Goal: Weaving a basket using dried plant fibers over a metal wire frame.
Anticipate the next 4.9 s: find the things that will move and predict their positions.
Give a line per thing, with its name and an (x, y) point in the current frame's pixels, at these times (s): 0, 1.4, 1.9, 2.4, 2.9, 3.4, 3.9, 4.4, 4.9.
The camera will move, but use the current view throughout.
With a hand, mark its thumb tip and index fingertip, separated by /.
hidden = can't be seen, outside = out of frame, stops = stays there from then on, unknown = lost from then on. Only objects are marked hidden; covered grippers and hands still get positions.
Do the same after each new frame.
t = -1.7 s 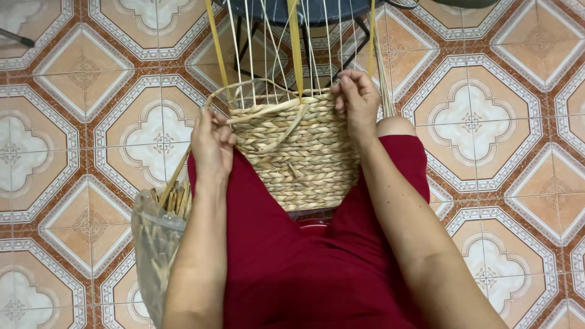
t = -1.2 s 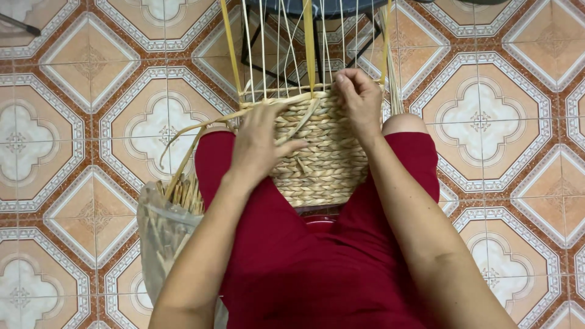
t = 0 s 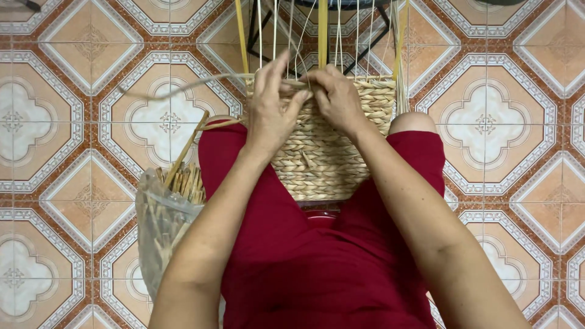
dried fiber strand with dark tip: (224, 123) (224, 123) (210, 111) (190, 81) (228, 82) (269, 98) (176, 92) (218, 65) (259, 99)
thin dried fiber strand: (210, 80) (228, 40) (283, 93) (275, 82) (278, 93) (189, 122) (263, 90) (221, 98) (176, 108)
left hand: (298, 88)/(282, 59) (262, 54)/(287, 59) (271, 97)/(263, 90) (277, 79)/(265, 75) (253, 41)/(272, 59) (262, 94)/(254, 89) (266, 87)/(254, 78) (269, 46)/(270, 65) (258, 83)/(247, 71)
right hand: (314, 82)/(308, 80) (303, 78)/(302, 79) (299, 77)/(300, 76) (287, 82)/(288, 78) (296, 75)/(297, 75) (288, 79)/(289, 78) (275, 85)/(277, 82) (283, 76)/(285, 74) (274, 82)/(271, 83)

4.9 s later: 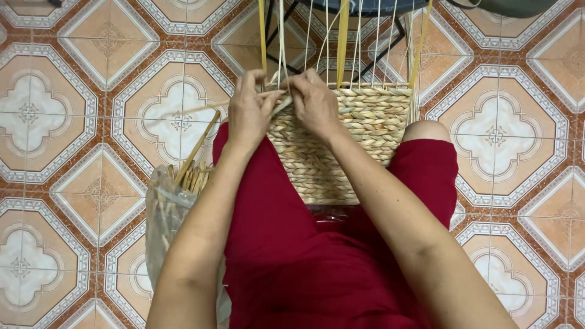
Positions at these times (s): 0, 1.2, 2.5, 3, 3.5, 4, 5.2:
dried fiber strand with dark tip: (282, 105) (264, 99) (265, 95) (243, 70) (260, 107) stops
thin dried fiber strand: (197, 110) (269, 42) (262, 85) (254, 83) (248, 81) (262, 90) (242, 84)
left hand: (276, 89)/(267, 76) (274, 75)/(275, 77) (262, 101)/(258, 93) (267, 100)/(258, 92) (268, 94)/(274, 92) (268, 88)/(273, 89) (226, 81)/(227, 74)
right hand: (292, 88)/(289, 88) (288, 83)/(291, 80) (281, 75)/(283, 78) (271, 89)/(272, 83) (284, 105)/(277, 91) (297, 95)/(286, 87) (297, 81)/(290, 75)

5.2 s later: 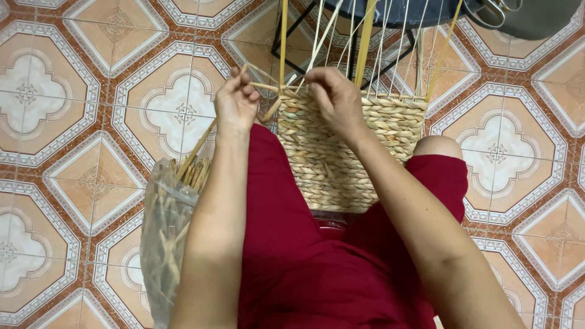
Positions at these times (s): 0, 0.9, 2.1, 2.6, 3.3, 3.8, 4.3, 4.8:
woven basket on wire frame: (346, 152) (343, 152) (347, 157) (347, 163) (349, 162) (347, 166) (348, 162) (346, 160)
dried fiber strand with dark tip: (271, 110) (246, 92) (279, 102) (280, 107) (284, 105) (281, 109) (282, 103) (291, 109)
thin dried fiber strand: (259, 82) (230, 63) (226, 87) (226, 87) (226, 87) (248, 99) (234, 97) (270, 126)
left hand: (239, 77)/(240, 70) (277, 113)/(272, 108) (286, 102)/(292, 102) (285, 107)/(291, 108) (287, 108)/(295, 106) (284, 111)/(289, 101) (280, 104)/(278, 98) (280, 104)/(283, 98)
right hand: (313, 83)/(306, 76) (260, 86)/(267, 83) (302, 94)/(300, 90) (302, 101)/(300, 98) (311, 98)/(307, 95) (296, 105)/(302, 104) (296, 101)/(303, 96) (286, 96)/(296, 86)

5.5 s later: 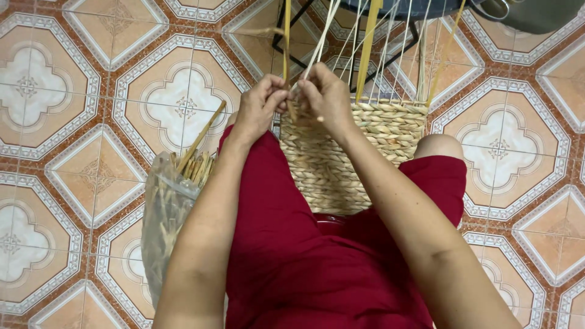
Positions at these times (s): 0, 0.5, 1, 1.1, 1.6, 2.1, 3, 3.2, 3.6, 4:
dried fiber strand with dark tip: (300, 113) (309, 115) (326, 83) (328, 76) (328, 93) (324, 104) (322, 107) (325, 114) (334, 114) (334, 114)
thin dried fiber strand: (283, 50) (282, 42) (306, 67) (303, 72) (326, 143) (335, 138) (333, 67) (355, 71) (337, 102) (335, 104)
left hand: (286, 90)/(287, 89) (296, 91)/(300, 86) (305, 100)/(305, 97) (302, 96)/(300, 94) (310, 102)/(311, 96) (296, 88)/(294, 84) (314, 92)/(311, 93) (320, 96)/(319, 96) (318, 84)/(320, 83) (206, 148)/(198, 141)
right hand: (300, 84)/(301, 88) (323, 102)/(335, 102) (324, 90)/(318, 84) (322, 88)/(316, 77) (325, 100)/(331, 93) (330, 110)/(362, 117) (329, 86)/(328, 91) (328, 100)/(327, 96) (342, 107)/(358, 109) (341, 112)/(360, 116)

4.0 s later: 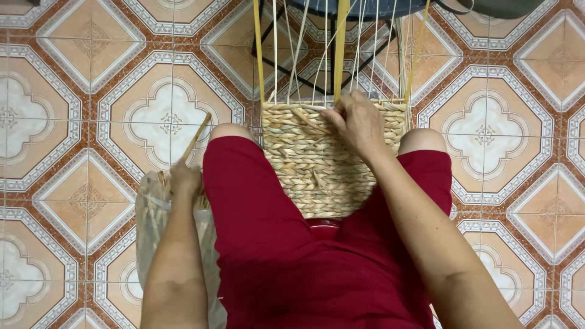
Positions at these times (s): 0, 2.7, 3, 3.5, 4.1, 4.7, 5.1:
thin dried fiber strand: (315, 107) hidden hidden hidden (326, 90) (324, 89) (320, 89)
wide dried fiber strand: hidden (525, 103) (399, 114) (390, 118) (410, 132) stops
left hand: (193, 162)/(184, 156) (303, 103)/(301, 98) (300, 107)/(299, 104) (301, 103)/(297, 102) (310, 102)/(307, 100) (309, 99)/(305, 95) (304, 98)/(305, 98)
right hand: (322, 114)/(342, 117) (582, 52)/(566, 42) (319, 103)/(320, 102) (312, 101)/(320, 100) (336, 91)/(336, 87) (333, 89)/(327, 86) (330, 94)/(327, 91)

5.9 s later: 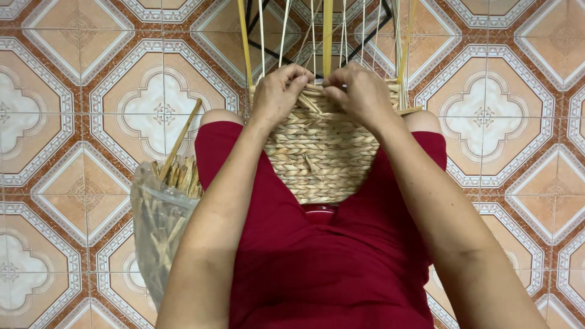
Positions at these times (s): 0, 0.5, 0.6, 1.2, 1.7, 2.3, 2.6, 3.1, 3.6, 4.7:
thin dried fiber strand: (315, 89) (314, 89) (312, 92) (320, 116) stops
wide dried fiber strand: (402, 111) (396, 109) (392, 113) (377, 67) (372, 52) (392, 58) (400, 61) (406, 101) (407, 99) (393, 101)
left hand: (306, 79)/(309, 79) (303, 80)/(300, 69) (305, 78)/(303, 72) (311, 80)/(307, 78) (308, 82)/(308, 82) (315, 88)/(317, 86) (319, 80)/(318, 80) (297, 83)/(298, 78) (307, 83)/(309, 76) (308, 90)/(310, 77)
right hand: (325, 91)/(330, 88) (321, 105)/(331, 102) (321, 108)/(329, 103) (329, 87)/(332, 84) (345, 65)/(338, 67) (349, 84)/(344, 76) (326, 90)/(332, 82) (334, 100)/(343, 91) (339, 83)/(345, 81) (337, 71)/(339, 76)

